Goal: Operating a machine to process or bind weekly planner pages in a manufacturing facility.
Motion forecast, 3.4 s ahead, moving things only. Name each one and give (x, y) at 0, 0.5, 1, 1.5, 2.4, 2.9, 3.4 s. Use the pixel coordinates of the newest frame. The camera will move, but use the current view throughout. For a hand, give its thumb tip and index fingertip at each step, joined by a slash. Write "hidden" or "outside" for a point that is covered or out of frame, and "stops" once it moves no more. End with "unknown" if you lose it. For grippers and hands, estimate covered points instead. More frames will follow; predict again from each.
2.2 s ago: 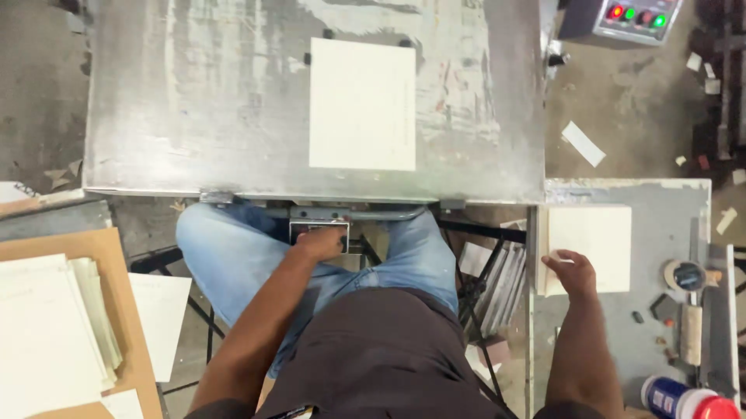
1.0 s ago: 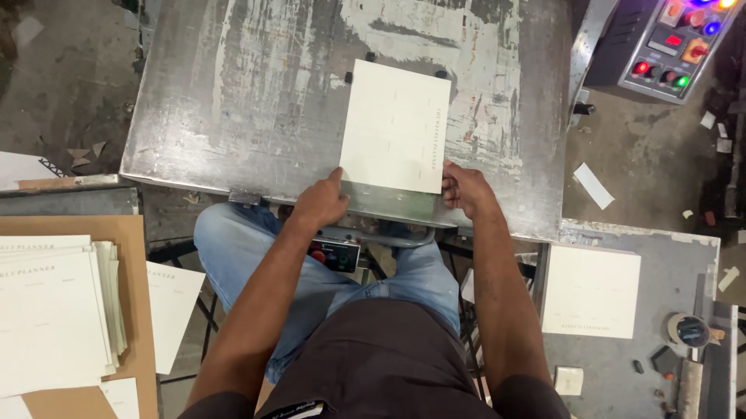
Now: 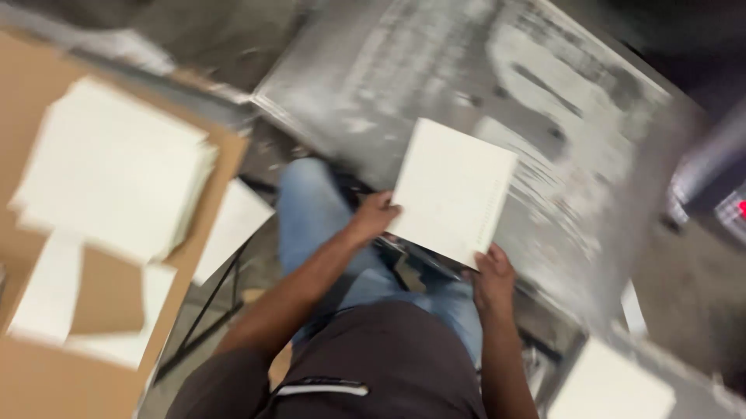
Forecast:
white weekly planner sheet: (452, 192) (180, 119) (147, 185) stops
white weekly planner sheet: (612, 386) (612, 386) (612, 386) (612, 386) outside (708, 368) (486, 226)
left hand: (403, 208)/(406, 200) (197, 182)/(186, 176) (224, 175)/(222, 170) (279, 167)/(280, 160) (275, 204)/(275, 200) (375, 235)/(379, 225) (439, 253)/(446, 263)
right hand: (479, 255)/(483, 243) (460, 236)/(461, 224) (479, 264)/(478, 257) (571, 378)/(608, 391) (584, 406)/(592, 406) (665, 407)/(662, 402) (485, 287)/(488, 274)

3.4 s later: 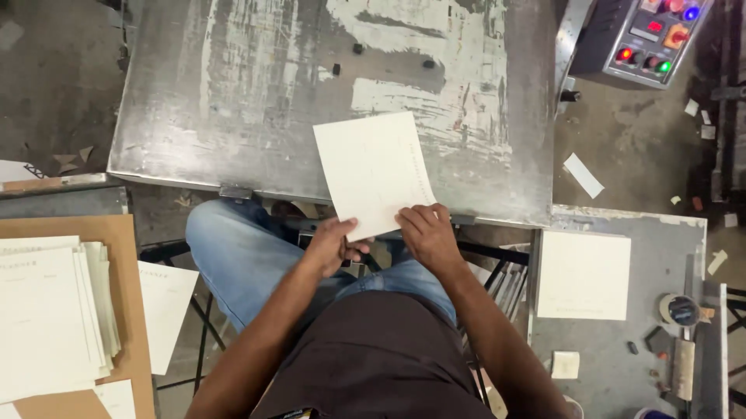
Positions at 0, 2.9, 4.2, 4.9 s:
white weekly planner sheet: (375, 175) (398, 159) (389, 134) (393, 131)
right hand: (403, 228)/(399, 216) (456, 181)/(450, 161) (431, 174)/(435, 166) (436, 165)/(438, 155)

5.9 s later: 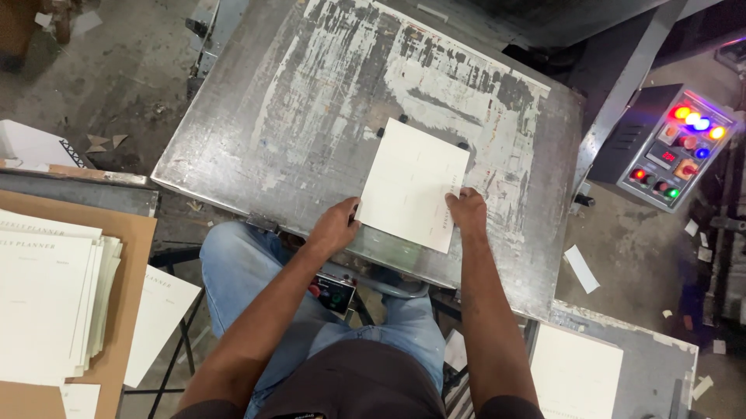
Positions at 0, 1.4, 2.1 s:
white weekly planner sheet: (413, 185) (410, 166) hidden
worn metal press platen: (385, 137) (385, 137) (437, 127)
left hand: (358, 223)/(357, 198) (352, 282)/(342, 276) (353, 298)/(360, 281)
right hand: (449, 196)/(458, 193) (436, 185)/(455, 162) (519, 100)/(541, 79)

